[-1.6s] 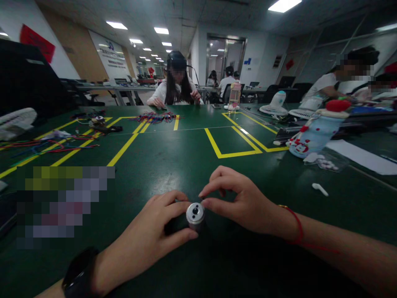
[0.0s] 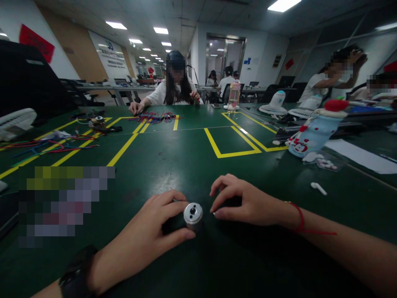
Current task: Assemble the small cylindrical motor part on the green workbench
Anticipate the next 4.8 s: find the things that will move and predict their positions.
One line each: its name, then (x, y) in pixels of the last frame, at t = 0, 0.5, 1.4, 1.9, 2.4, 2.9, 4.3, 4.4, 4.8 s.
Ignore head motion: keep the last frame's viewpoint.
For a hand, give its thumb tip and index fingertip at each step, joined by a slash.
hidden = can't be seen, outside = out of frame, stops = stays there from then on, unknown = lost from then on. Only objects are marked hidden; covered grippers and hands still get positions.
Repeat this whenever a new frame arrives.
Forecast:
small metal ring: (213, 213) (215, 220) (203, 202) (189, 211) (189, 211) (190, 211) (213, 221) (213, 221) (190, 211)
right hand: (216, 218)/(212, 214) (219, 210)/(213, 207) (205, 208)/(203, 203) (209, 179)/(211, 187) (225, 167)/(225, 170) (193, 219)/(189, 213) (221, 220)/(214, 208) (218, 228)/(213, 218) (193, 217)/(188, 212)

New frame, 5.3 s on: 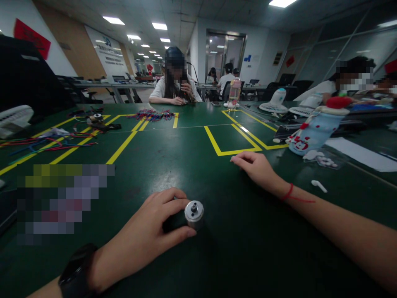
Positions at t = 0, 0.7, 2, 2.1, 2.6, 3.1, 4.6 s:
small metal ring: (194, 206) (194, 206) (194, 206) (194, 206) (201, 201) (196, 210) (214, 218)
left hand: (193, 229)/(197, 213) (192, 233)/(197, 214) (196, 236)/(201, 215) (197, 236)/(200, 218) (193, 235)/(197, 218) (194, 237)/(198, 219) (197, 230)/(199, 216)
right hand: (231, 158)/(232, 162) (199, 210)/(195, 200) (232, 174)/(230, 175) (231, 178)/(230, 178) (205, 209)/(202, 202) (221, 173)/(221, 177) (219, 224)/(215, 219)

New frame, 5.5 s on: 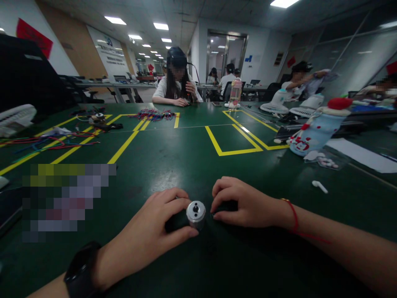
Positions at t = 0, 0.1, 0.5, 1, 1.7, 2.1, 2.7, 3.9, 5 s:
small metal ring: (213, 215) (208, 204) (199, 207) (202, 207) (202, 207) (215, 204) (217, 218) (211, 195) (204, 209)
left hand: (196, 230)/(198, 213) (194, 230)/(195, 216) (199, 230)/(201, 212) (206, 232)/(206, 215) (200, 233)/(201, 216) (205, 232)/(207, 216) (199, 228)/(201, 213) (203, 229)/(203, 214) (205, 233)/(206, 216)
right hand: (218, 220)/(214, 214) (210, 209)/(207, 206) (204, 211)/(198, 207) (240, 155)/(236, 162) (211, 209)/(204, 192) (219, 207)/(217, 204) (221, 192)/(219, 191) (214, 199)/(211, 194) (229, 169)/(228, 174)

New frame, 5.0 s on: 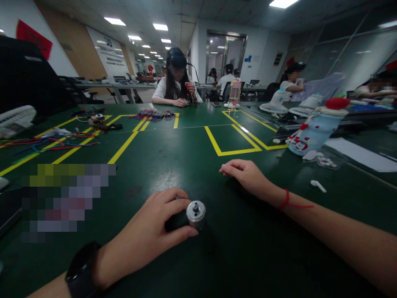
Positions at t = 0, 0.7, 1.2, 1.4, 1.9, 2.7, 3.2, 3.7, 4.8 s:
small metal ring: (196, 206) (215, 213) (213, 216) (213, 216) (213, 216) (213, 216) (213, 216) (205, 194) (214, 208)
left hand: (196, 229)/(198, 212) (200, 227)/(201, 213) (195, 228)/(197, 213) (194, 226)/(198, 210) (196, 227)/(200, 212) (195, 225)/(199, 210) (199, 220)/(202, 207) (201, 225)/(203, 211) (196, 216)/(199, 207)
right hand: (222, 167)/(221, 173) (220, 219)/(216, 214) (224, 173)/(224, 175) (229, 163)/(227, 165) (220, 225)/(215, 213) (227, 161)/(227, 165) (220, 175)/(219, 179) (210, 197)/(208, 194) (226, 165)/(226, 167)

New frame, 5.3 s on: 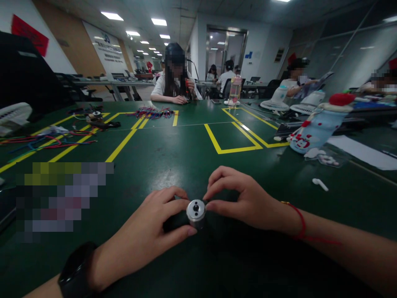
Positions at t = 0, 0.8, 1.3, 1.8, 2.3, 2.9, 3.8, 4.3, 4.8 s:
small metal ring: (205, 204) (195, 209) (195, 209) (214, 224) (190, 211) stops
left hand: (192, 229)/(196, 216) (193, 234)/(196, 221) (189, 234)/(195, 215) (193, 239)/(197, 221) (193, 234)/(197, 219) (195, 231)/(198, 217) (190, 234)/(194, 218) (186, 237)/(192, 220) (187, 236)/(192, 218)
right hand: (208, 211)/(205, 203) (241, 148)/(237, 153) (201, 213)/(196, 201) (219, 230)/(216, 225) (220, 208)/(216, 204) (223, 214)/(221, 206) (222, 170)/(223, 173) (228, 159)/(227, 164) (199, 209)/(193, 200)

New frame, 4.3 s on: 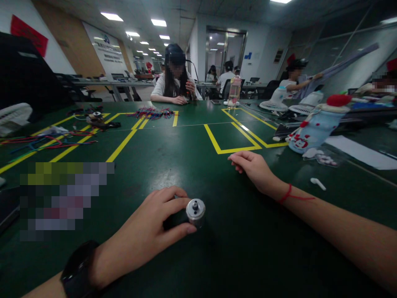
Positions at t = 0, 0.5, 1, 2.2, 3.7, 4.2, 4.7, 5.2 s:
small metal ring: (195, 204) (195, 204) (218, 205) (219, 213) (219, 213) (187, 206) (216, 214) hidden
left hand: (194, 225)/(198, 211) (194, 224)/(199, 209) (201, 227)/(204, 213) (199, 221)/(202, 208) (195, 228)/(198, 213) (186, 231)/(191, 212) (199, 227)/(201, 213) (206, 230)/(208, 216)
right hand: (230, 156)/(229, 161) (206, 199)/(201, 191) (223, 211)/(220, 207) (229, 194)/(228, 189) (235, 151)/(232, 156) (187, 214)/(185, 209) (222, 218)/(219, 215) (231, 173)/(228, 176)

